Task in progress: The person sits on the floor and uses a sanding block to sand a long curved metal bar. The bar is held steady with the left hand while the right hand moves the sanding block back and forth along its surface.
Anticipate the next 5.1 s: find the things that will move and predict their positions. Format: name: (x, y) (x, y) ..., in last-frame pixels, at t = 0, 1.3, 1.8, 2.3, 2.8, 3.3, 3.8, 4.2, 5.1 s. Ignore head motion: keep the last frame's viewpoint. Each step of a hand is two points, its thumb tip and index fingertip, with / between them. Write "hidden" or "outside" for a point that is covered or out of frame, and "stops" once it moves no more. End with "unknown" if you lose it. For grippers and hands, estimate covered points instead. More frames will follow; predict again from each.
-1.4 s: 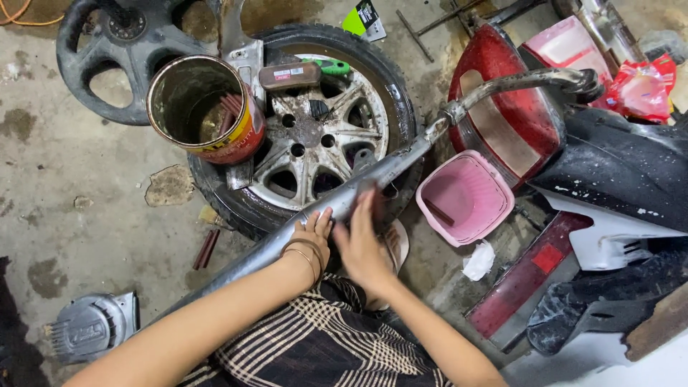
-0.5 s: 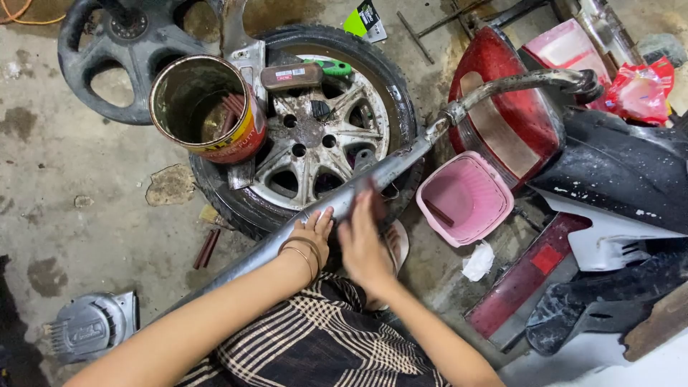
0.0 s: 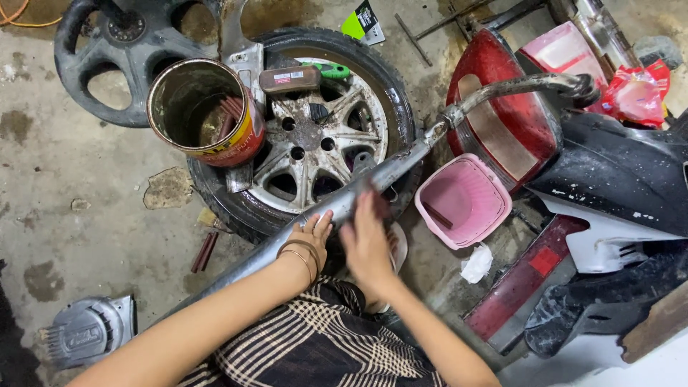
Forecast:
reddish-brown folded sandpaper: (372, 202) (423, 154) (417, 150) (386, 177) (370, 193) (363, 195) (377, 175) (368, 196) (384, 179)
right hand: (347, 219)/(369, 188) (382, 173)/(409, 154) (379, 180)/(402, 153) (356, 202)/(375, 174) (343, 217)/(362, 184) (341, 227)/(353, 189) (352, 208)/(363, 177) (346, 228)/(358, 193) (351, 213)/(367, 178)

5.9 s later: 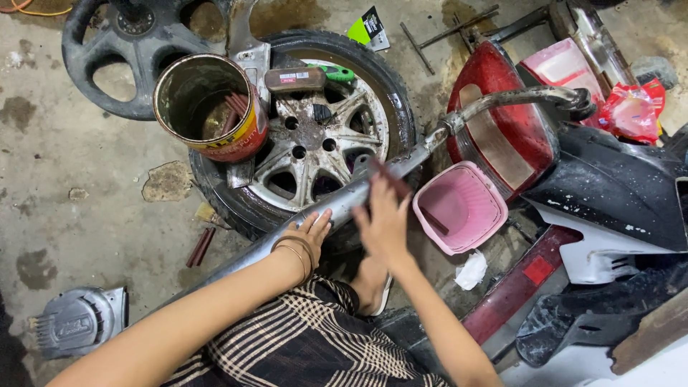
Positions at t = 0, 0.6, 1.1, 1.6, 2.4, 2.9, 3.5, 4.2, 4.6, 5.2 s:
reddish-brown folded sandpaper: (388, 181) (368, 196) (387, 183) (388, 183) (374, 186) (365, 205) (386, 190) (393, 191) (424, 168) (422, 168)
right hand: (354, 205)/(376, 175) (341, 226)/(358, 192) (357, 206)/(372, 174) (354, 210)/(371, 178) (343, 215)/(363, 179) (337, 236)/(355, 199) (358, 214)/(374, 188) (390, 191)/(398, 178) (407, 172)/(417, 167) (413, 172)/(421, 169)

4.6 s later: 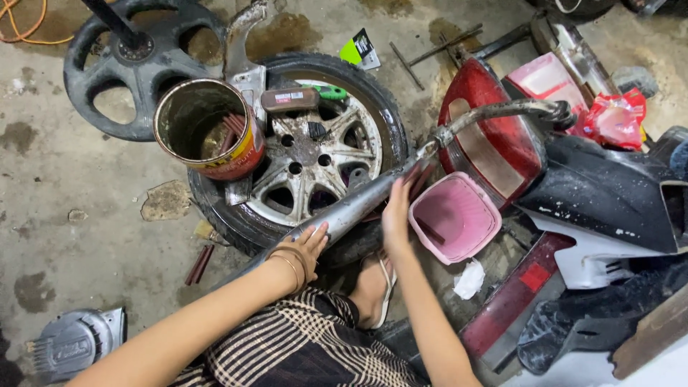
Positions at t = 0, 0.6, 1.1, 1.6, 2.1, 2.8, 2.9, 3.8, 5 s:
reddish-brown folded sandpaper: (415, 177) (413, 177) (417, 179) (427, 182) (380, 188) (388, 167) (361, 186) (394, 160) (346, 192)
left hand: (315, 275)/(324, 238) (316, 278)/(323, 240) (315, 280)/(322, 242) (315, 283)/(322, 245) (317, 279)/(325, 242) (315, 278)/(326, 243) (315, 279)/(326, 243) (319, 275)/(316, 256) (339, 266)/(331, 245)
right hand: (398, 182)/(408, 177) (404, 181)/(412, 178) (442, 166)/(416, 156) (438, 186)/(432, 178) (370, 206)/(374, 198) (373, 184)/(374, 174) (352, 203)/(354, 190) (376, 176)/(377, 162) (344, 207)/(344, 189)

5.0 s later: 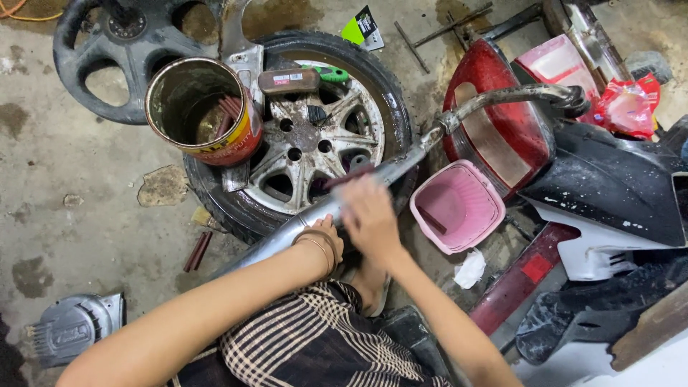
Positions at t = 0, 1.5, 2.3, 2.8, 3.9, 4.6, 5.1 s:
reddish-brown folded sandpaper: (353, 183) (347, 185) (375, 159) (364, 168) (354, 178) (410, 139) (408, 143)
left hand: (343, 257)/(335, 235) (337, 258)/(337, 230) (333, 253)/(336, 231) (331, 249)/(336, 232) (332, 246)/(336, 227) (333, 251)/(336, 230) (331, 251)/(335, 235)
right hand: (350, 197)/(351, 180) (348, 201)/(344, 185) (365, 183)/(363, 169) (357, 184)/(353, 169) (351, 196)/(345, 179) (395, 157)/(394, 145) (391, 163)/(391, 151)

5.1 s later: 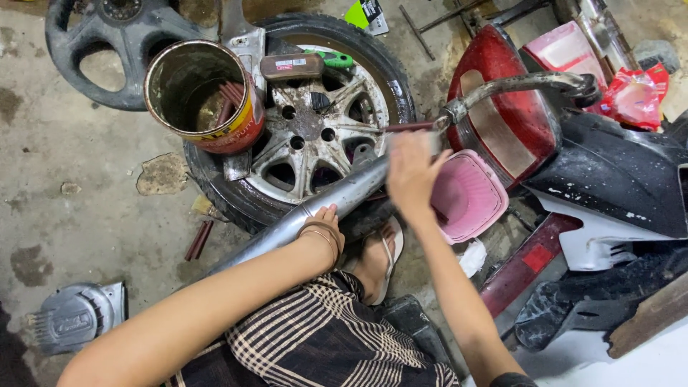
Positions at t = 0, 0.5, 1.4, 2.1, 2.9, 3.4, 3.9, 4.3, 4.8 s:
reddish-brown folded sandpaper: (412, 135) (394, 141) (404, 138) (378, 160) (351, 168) (352, 169) (353, 174) (352, 168) (361, 166)
right hand: (394, 156)/(394, 143) (380, 163)/(381, 151) (387, 156)/(389, 145) (370, 181)/(366, 166) (352, 181)/(347, 169) (349, 185)/(346, 171) (349, 191)/(344, 176) (353, 185)/(349, 171) (352, 189)/(350, 168)

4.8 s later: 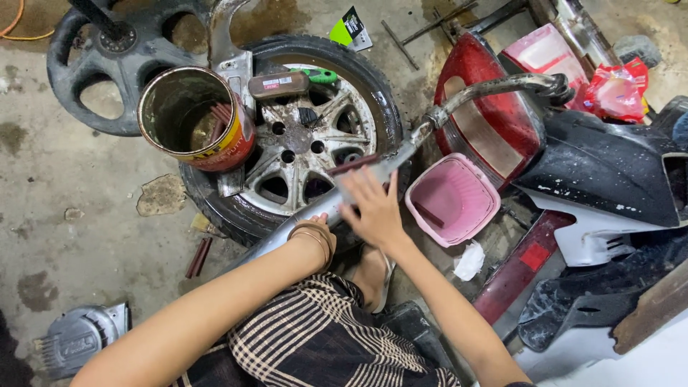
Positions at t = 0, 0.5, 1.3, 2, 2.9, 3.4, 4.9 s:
reddish-brown folded sandpaper: (357, 172) (459, 180) (474, 187) (360, 168) (380, 160) (407, 137) (408, 150)
left hand: (324, 248)/(327, 233) (322, 250)/(324, 230) (331, 260)/(322, 233) (333, 251)/(327, 229) (325, 248)/(329, 224) (324, 247)/(330, 227) (334, 254)/(335, 232)
right hand: (349, 195)/(346, 174) (457, 196)/(455, 175) (481, 194)/(484, 177) (353, 188)/(350, 177) (365, 179)/(362, 167) (388, 157)/(387, 142) (384, 172)/(387, 150)

